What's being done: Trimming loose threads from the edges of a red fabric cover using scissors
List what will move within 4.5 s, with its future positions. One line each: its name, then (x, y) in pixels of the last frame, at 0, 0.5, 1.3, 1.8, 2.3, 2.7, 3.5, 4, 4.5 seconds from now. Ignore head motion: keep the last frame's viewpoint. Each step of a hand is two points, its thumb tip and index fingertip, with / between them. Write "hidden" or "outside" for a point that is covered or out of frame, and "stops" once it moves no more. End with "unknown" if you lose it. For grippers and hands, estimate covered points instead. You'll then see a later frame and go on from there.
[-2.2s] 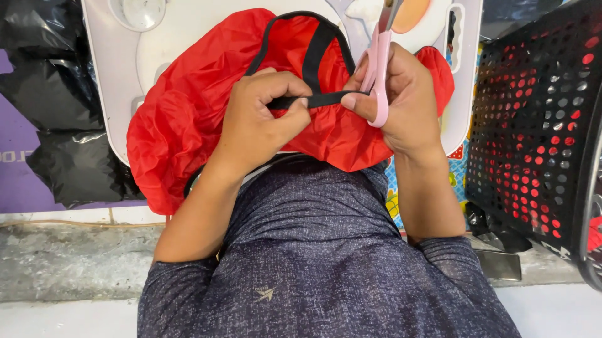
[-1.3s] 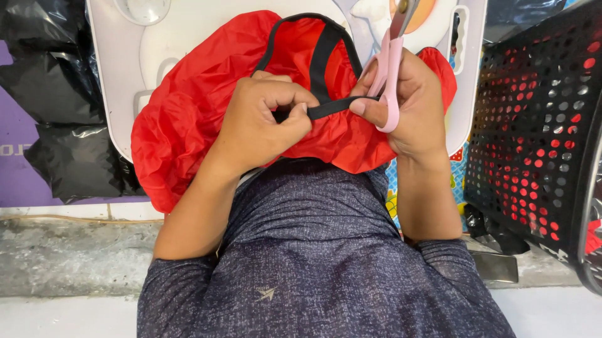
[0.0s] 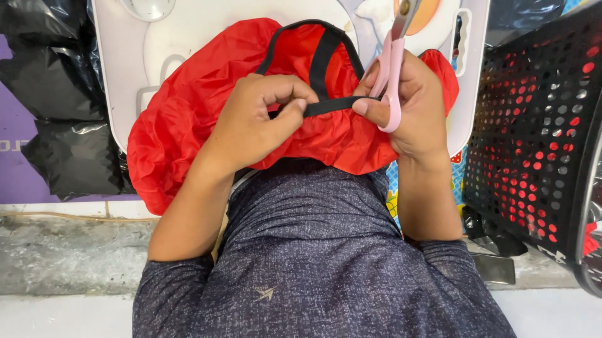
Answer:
red fabric cover with black trim: (287, 68) (290, 64) (290, 63) (307, 136) (307, 123) (301, 123) (313, 127) stops
pink-handled scissors: (393, 62) (388, 63) (387, 62) (376, 62) (463, 47) (394, 112) (384, 119) (399, 115) (383, 119)
left hand: (302, 106)/(316, 115) (298, 118)/(312, 112) (295, 102)/(315, 108) (317, 116)/(317, 107) (307, 90)/(312, 89) (293, 94)/(298, 95) (298, 106)/(307, 100) stops
right hand: (352, 104)/(369, 84) (347, 108)/(367, 87) (346, 104)/(367, 86) (336, 104)/(354, 90) (407, 91)/(421, 70) (418, 148)/(424, 141) (418, 140)/(426, 147) (427, 149)/(433, 143) (407, 140)/(425, 150)

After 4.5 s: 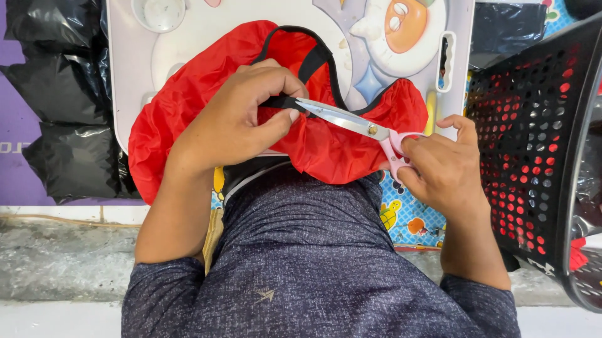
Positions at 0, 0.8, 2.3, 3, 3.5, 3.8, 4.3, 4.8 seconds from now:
red fabric cover with black trim: (306, 131) (308, 137) (315, 130) (324, 131) (299, 117) (306, 131) (299, 119) (299, 118)
pink-handled scissors: (372, 130) (359, 74) (364, 77) (369, 77) (378, 73) (363, 71) (374, 115) (371, 117)
left hand: (294, 111)/(300, 110) (319, 108)/(313, 118) (318, 97)/(318, 104) (321, 98)/(320, 103) (328, 128)/(326, 102) (314, 108)/(306, 108) (293, 87)/(290, 88) (296, 94)/(294, 90)
right hand: (394, 149)/(411, 159) (321, 121)/(344, 104) (331, 117)/(352, 101) (333, 116)/(355, 101) (339, 108)/(359, 94) (338, 110)/(350, 95) (389, 155)/(407, 144) (406, 153)/(408, 146)

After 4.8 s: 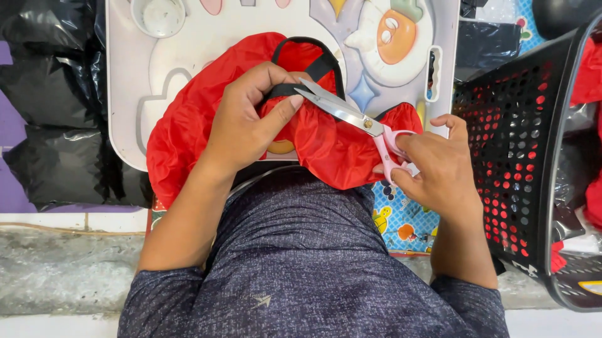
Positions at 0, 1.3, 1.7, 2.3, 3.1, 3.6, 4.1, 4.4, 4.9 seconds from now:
red fabric cover with black trim: (301, 122) (295, 143) (295, 138) (301, 113) (319, 111) (318, 84) (309, 81) (315, 82) (350, 84)
pink-handled scissors: (367, 123) (374, 123) (396, 111) (388, 72) (463, 75) (469, 149) (409, 170) (379, 180) (387, 186)
left hand: (298, 99)/(296, 95) (294, 112)/(293, 99) (296, 107)/(293, 98) (283, 92)/(277, 107) (247, 98)/(254, 100) (257, 68)/(287, 40) (274, 56)/outside (287, 56)/outside (350, 142)/(369, 108)
right hand: (401, 157)/(402, 151) (410, 148)/(415, 147) (406, 145)/(421, 150) (357, 92)/(384, 80) (442, 68)/(467, 65) (443, 166)/(450, 171) (373, 185)/(380, 183) (373, 188)/(381, 191) (376, 177)/(355, 177)

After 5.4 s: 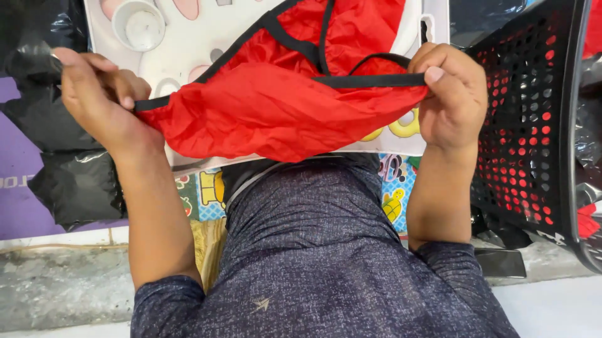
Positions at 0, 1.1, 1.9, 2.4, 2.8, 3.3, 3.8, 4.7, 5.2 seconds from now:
red fabric cover with black trim: (287, 94) (303, 103) (298, 108) (306, 106) (307, 110) (303, 108) (302, 112) (302, 107) (307, 121)
left hand: (59, 59)/(110, 77) (250, 142)/(248, 140) (256, 139)/(253, 149) (241, 145)/(245, 144) (266, 140)/(288, 135) (255, 133)/(254, 139) (237, 132)/(238, 145) (288, 137)/(296, 135) (251, 124)/(262, 122)
right hand: (430, 73)/(418, 80) (415, 95)/(408, 105) (386, 114)/(381, 124) (429, 97)/(419, 108) (409, 104)/(406, 75) (395, 103)/(390, 116) (398, 100)/(394, 113) (324, 132)/(328, 128) (416, 96)/(414, 94)

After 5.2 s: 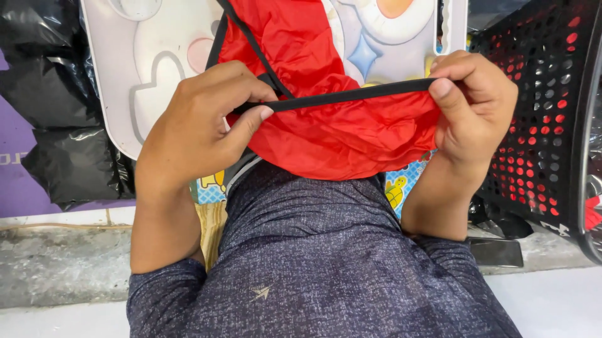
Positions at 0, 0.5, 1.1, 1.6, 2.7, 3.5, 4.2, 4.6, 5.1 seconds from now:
red fabric cover with black trim: (320, 103) (312, 107) (306, 113) (291, 123) (300, 120) (314, 118) (322, 116) (323, 122) (325, 121)
left hand: (261, 105)/(272, 103) (235, 103)/(231, 100) (186, 111)/(224, 87) (235, 110)/(262, 55) (272, 97)/(282, 102) (294, 74)/(287, 93) (299, 70)/(296, 86) (309, 92)/(308, 78) (313, 72)/(314, 64)
right hand: (437, 79)/(434, 77) (465, 69)/(463, 68) (474, 47)/(469, 55) (363, 81)/(366, 43) (347, 89)/(343, 88) (324, 74)/(322, 69) (344, 65)/(334, 68) (337, 75)/(335, 77) (352, 44)/(351, 38)

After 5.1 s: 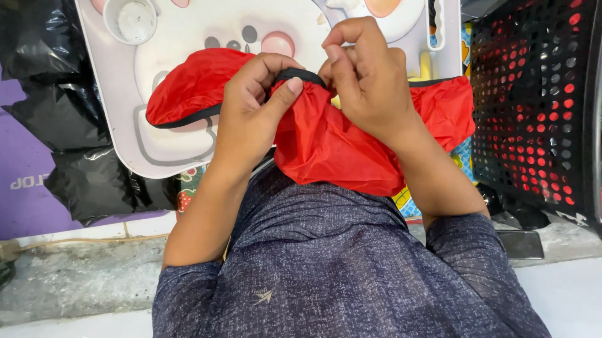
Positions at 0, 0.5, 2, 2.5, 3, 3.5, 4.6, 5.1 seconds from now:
red fabric cover with black trim: (315, 127) (322, 135) (339, 128) (326, 116) (309, 119) (291, 124) (300, 132) (301, 133)
pink-handled scissors: hidden hidden hidden hidden hidden (498, 104) (369, 115) (371, 117)
left hand: (299, 81)/(300, 72) (315, 83)/(290, 53) (292, 86)/(291, 51) (260, 51)/(257, 32) (259, 61)/(240, 54) (258, 64)/(240, 59) (270, 88)/(261, 79) (266, 93)/(259, 84)
right hand: (334, 50)/(333, 44) (308, 79)/(330, 60) (489, 28)/(448, 54) (408, 133)/(418, 130) (403, 142)/(404, 141) (472, 137)/(483, 133) (388, 155)/(397, 140) (398, 154)/(394, 136)

